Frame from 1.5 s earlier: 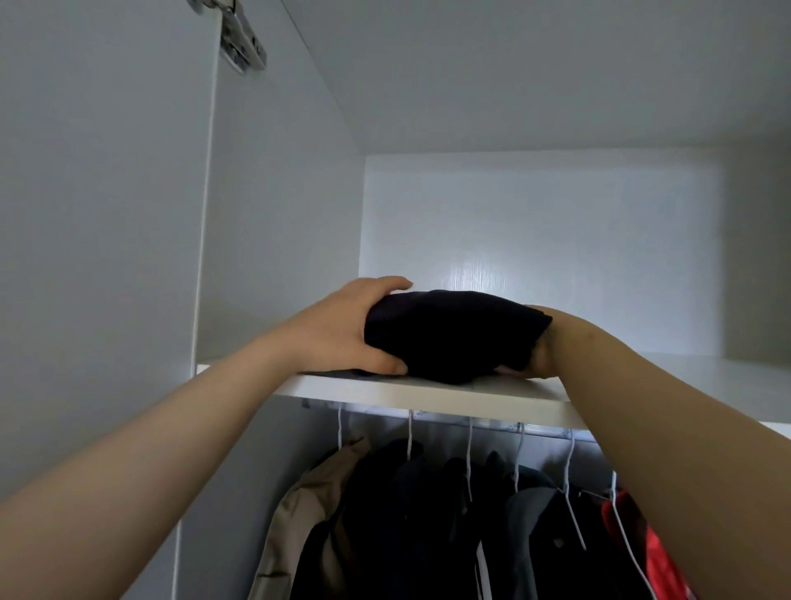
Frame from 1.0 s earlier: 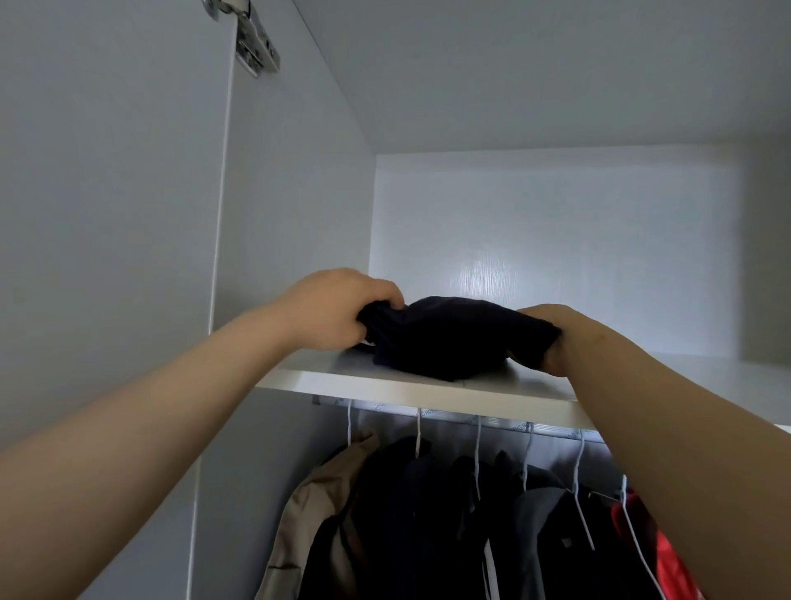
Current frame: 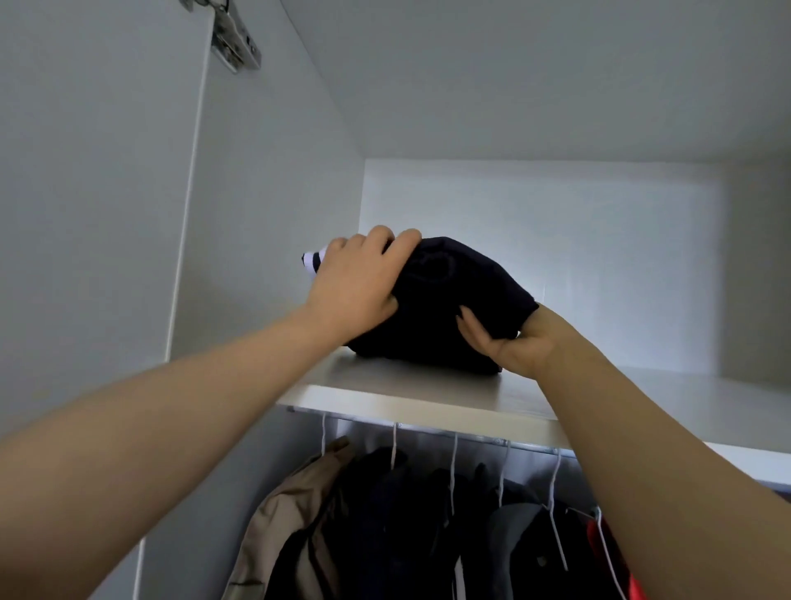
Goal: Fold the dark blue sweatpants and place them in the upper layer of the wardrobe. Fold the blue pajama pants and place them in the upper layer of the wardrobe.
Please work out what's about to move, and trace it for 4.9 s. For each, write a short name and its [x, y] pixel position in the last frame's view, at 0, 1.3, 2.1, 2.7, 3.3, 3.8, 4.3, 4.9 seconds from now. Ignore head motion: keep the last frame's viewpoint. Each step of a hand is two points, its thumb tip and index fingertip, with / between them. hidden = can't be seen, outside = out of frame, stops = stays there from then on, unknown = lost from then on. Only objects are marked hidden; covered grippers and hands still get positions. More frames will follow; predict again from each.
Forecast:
folded dark blue sweatpants: [435, 303] [346, 338] [334, 342] [298, 348] hidden hidden hidden hidden
left hand: [378, 285]/[404, 234] [303, 295]/[305, 299] [295, 344]/[328, 319] [288, 423]/[301, 387] unknown
right hand: [480, 298]/[470, 297] [393, 315]/[374, 315] [349, 360]/[368, 339] [372, 440]/[374, 404] unknown

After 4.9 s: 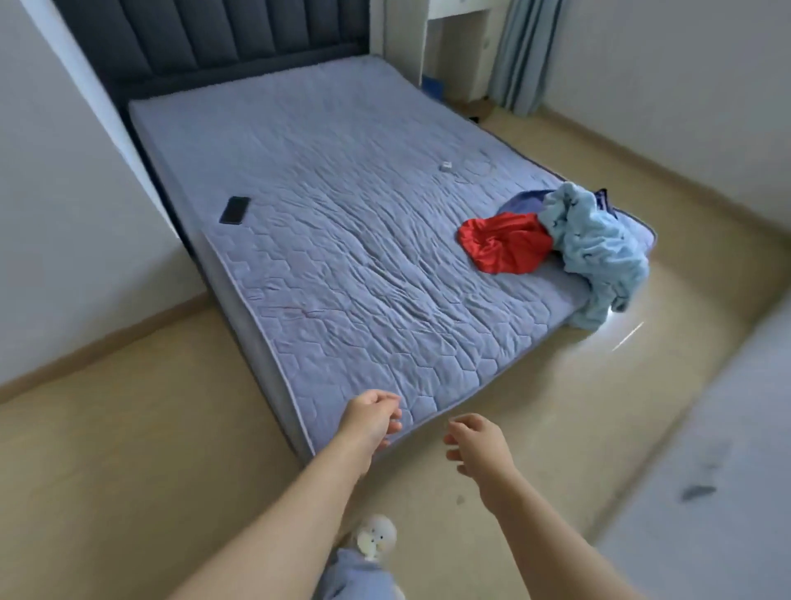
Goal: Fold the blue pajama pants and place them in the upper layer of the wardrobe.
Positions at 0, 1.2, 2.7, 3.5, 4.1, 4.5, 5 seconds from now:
light blue patterned pajama pants: [598, 247] [598, 247] [582, 201] [557, 187] [555, 144] [560, 43] outside
left hand: [390, 400]/[399, 401] [574, 225]/[581, 222] [526, 197]/[514, 197] [516, 136]/[518, 128] [520, 28]/[520, 32] outside outside
right hand: [449, 430]/[442, 434] [600, 237]/[597, 236] [564, 226]/[565, 226] [524, 159]/[509, 145] [538, 123]/[537, 123] outside outside

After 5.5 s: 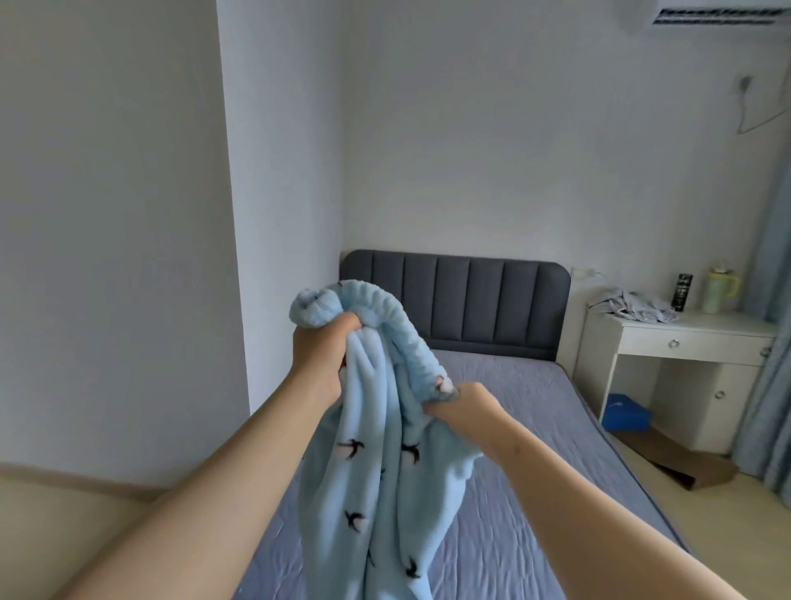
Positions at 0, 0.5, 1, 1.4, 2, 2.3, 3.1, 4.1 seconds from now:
light blue patterned pajama pants: [381, 458] [386, 331] [402, 496] [389, 560] [387, 566] [387, 579] [384, 589] [363, 553]
left hand: [352, 321]/[350, 325] [344, 145]/[325, 144] [345, 404]/[333, 400] [336, 465]/[339, 432] [290, 440]/[289, 420] [314, 463]/[299, 458] [402, 475]/[400, 444] [320, 413]/[338, 403]
right hand: [421, 403]/[433, 406] [449, 156]/[456, 141] [460, 422]/[464, 423] [485, 464]/[492, 455] [505, 486]/[503, 484] [484, 497]/[487, 496] [433, 432]/[398, 462] [406, 448]/[417, 442]

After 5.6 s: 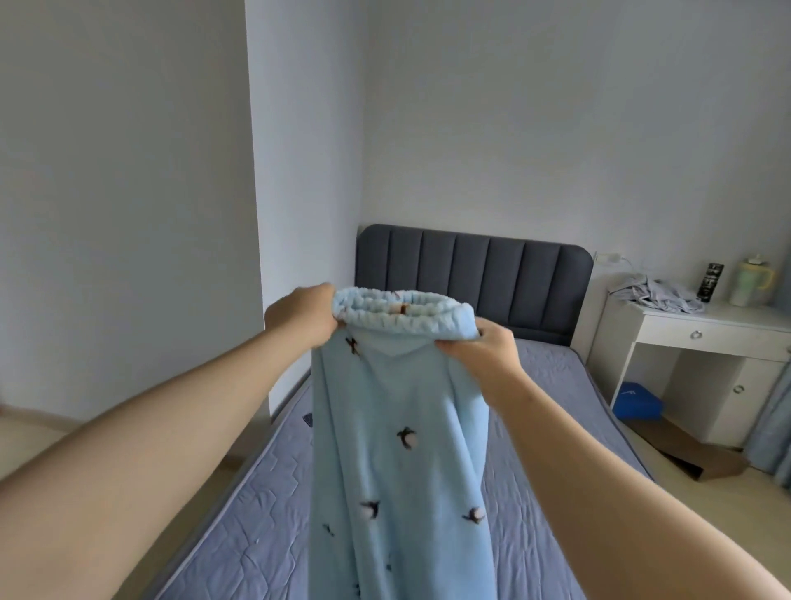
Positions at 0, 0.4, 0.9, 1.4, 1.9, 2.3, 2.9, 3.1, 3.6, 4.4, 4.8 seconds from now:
light blue patterned pajama pants: [402, 464] [422, 338] [434, 240] [453, 170] [410, 328] [412, 333] [418, 358] [418, 385] [429, 355] hidden [359, 527]
left hand: [329, 310]/[327, 307] [359, 155]/[362, 144] outside outside [343, 170]/[350, 173] [359, 174]/[369, 204] [380, 252]/[379, 273] [383, 279]/[383, 302] [386, 236]/[388, 246] [285, 55]/[275, 100] [354, 315]/[346, 334]
right hand: [436, 339]/[441, 336] [489, 178]/[486, 200] [505, 37]/outside outside [500, 192]/[495, 194] [497, 206]/[494, 202] [476, 267]/[480, 283] [469, 297]/[470, 303] [483, 263]/[488, 264] [562, 87]/[570, 99] [492, 350]/[491, 362]

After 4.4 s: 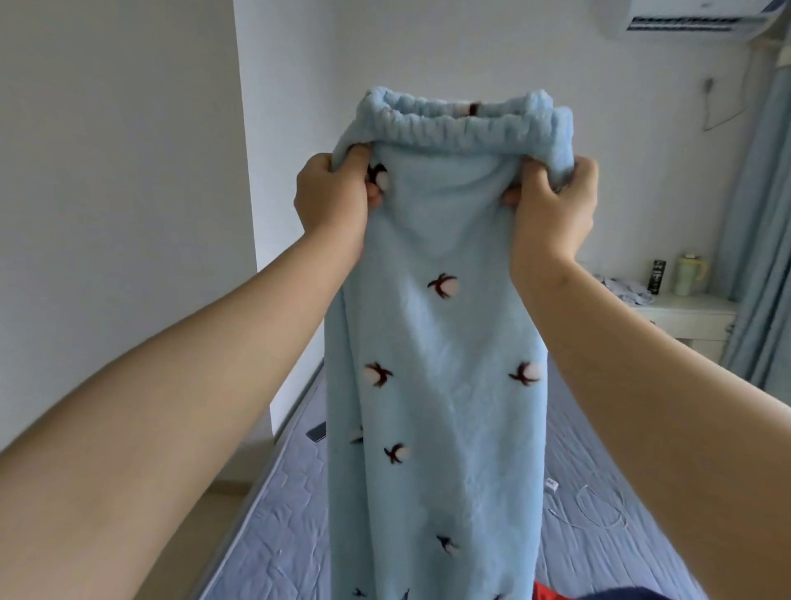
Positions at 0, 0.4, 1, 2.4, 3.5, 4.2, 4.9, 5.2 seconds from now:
light blue patterned pajama pants: [439, 377] [425, 463] [420, 550] outside outside outside outside outside
left hand: [361, 146]/[357, 174] [385, 320]/[381, 335] [404, 454]/[400, 448] outside outside outside outside outside
right hand: [538, 163]/[543, 172] [496, 337]/[497, 345] [444, 458]/[457, 443] outside outside outside outside outside

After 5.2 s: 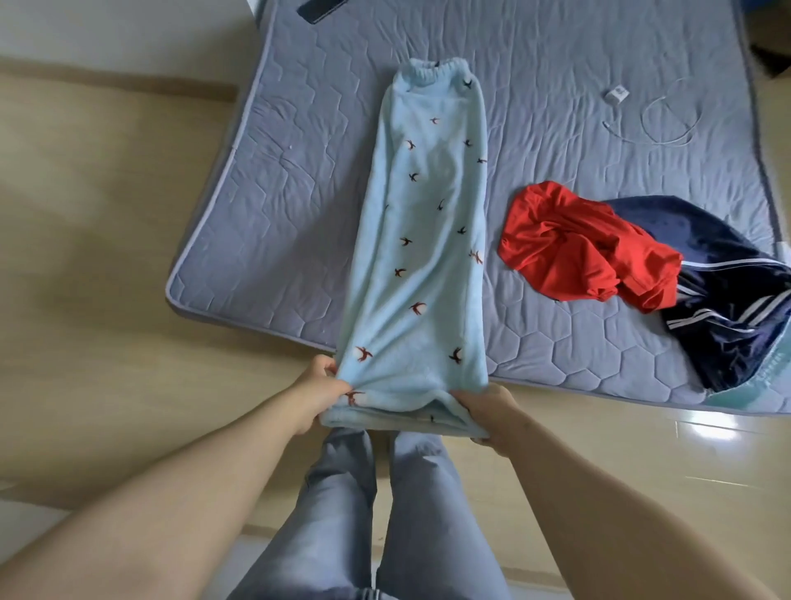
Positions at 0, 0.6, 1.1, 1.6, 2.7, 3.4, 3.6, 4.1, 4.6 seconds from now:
light blue patterned pajama pants: [423, 241] [418, 251] [430, 157] [433, 167] [435, 183] [427, 201] [417, 227] [412, 262] [410, 268]
left hand: [351, 384]/[342, 370] [347, 368]/[356, 367] [385, 38]/[398, 62] [392, 202]/[386, 201] [408, 257]/[412, 257] [361, 247]/[372, 250] [338, 287]/[350, 290] [358, 334]/[350, 339] [351, 338]/[345, 339]
right hand: [445, 393]/[453, 397] [441, 402]/[443, 409] [505, 71]/[486, 99] [458, 207]/[461, 217] [465, 258]/[488, 256] [468, 281]/[486, 270] [462, 313]/[463, 304] [449, 345]/[452, 356] [446, 355]/[459, 357]

